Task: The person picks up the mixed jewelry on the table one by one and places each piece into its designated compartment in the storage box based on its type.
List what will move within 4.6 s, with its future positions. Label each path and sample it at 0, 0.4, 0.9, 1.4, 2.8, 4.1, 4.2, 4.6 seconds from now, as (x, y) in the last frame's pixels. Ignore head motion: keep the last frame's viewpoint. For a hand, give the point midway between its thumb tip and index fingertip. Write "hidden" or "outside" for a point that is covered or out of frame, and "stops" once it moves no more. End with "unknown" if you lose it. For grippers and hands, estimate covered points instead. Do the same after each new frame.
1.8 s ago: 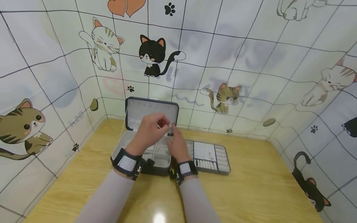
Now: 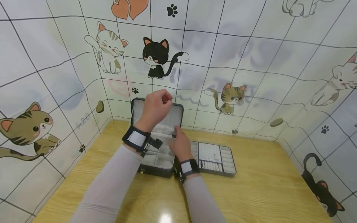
left hand: (172, 100) (172, 98) (175, 94) (175, 100) (175, 107) (176, 110) (175, 112) (172, 128)

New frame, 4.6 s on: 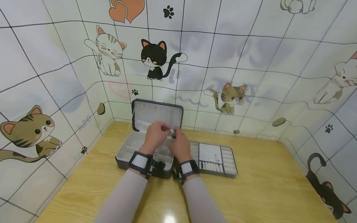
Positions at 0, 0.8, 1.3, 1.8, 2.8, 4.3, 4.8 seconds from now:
left hand: (172, 129) (165, 135) (172, 140) (183, 145) (197, 155) (195, 165) (194, 163)
right hand: (175, 136) (176, 134) (180, 137) (193, 139) (236, 146) (235, 161) (236, 160)

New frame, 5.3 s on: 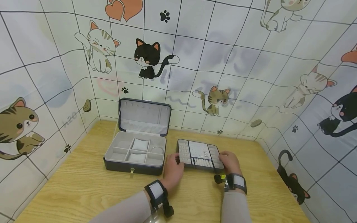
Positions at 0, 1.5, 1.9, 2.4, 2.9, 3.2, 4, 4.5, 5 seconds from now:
jewelry tray with gray compartments: (200, 155) (198, 143) (190, 143) (178, 142) (172, 139) (166, 140) (152, 140) (146, 139) (141, 140)
left hand: (182, 158) (175, 144) (167, 143) (154, 142) (148, 139) (141, 140) (126, 140) (119, 138) (114, 136)
right hand: (222, 156) (221, 144) (215, 144) (202, 144) (197, 143) (192, 142) (180, 143) (173, 144) (168, 146)

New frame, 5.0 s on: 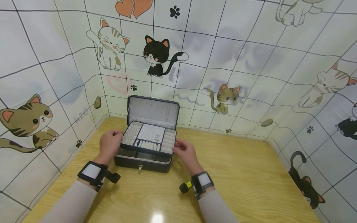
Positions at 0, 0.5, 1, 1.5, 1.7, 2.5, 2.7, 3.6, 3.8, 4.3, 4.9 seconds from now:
jewelry tray with gray compartments: (150, 138) (147, 138) (147, 138) (146, 139) (147, 140) (147, 143) (147, 143) stops
left hand: (123, 133) (123, 134) (122, 134) (121, 135) (122, 137) (124, 140) (124, 140) (123, 146) (124, 146) (124, 145) (123, 143)
right hand: (176, 144) (173, 145) (173, 146) (172, 146) (173, 147) (172, 150) (172, 150) (170, 151) (170, 151) (171, 151) (174, 147)

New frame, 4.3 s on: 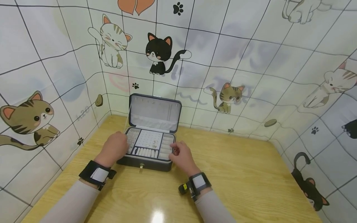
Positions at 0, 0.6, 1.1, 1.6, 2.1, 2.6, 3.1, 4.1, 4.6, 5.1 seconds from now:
navy jewelry box with hinged lid: (150, 133) (150, 133) (150, 133) (150, 133) (149, 134) (148, 137) (147, 142) (145, 146) stops
left hand: (126, 144) (125, 142) (128, 117) (132, 117) (132, 117) (132, 120) (131, 124) (129, 136) (128, 141) (128, 143)
right hand: (172, 151) (176, 147) (184, 127) (180, 126) (180, 126) (180, 130) (177, 135) (173, 142) (169, 148) (169, 150)

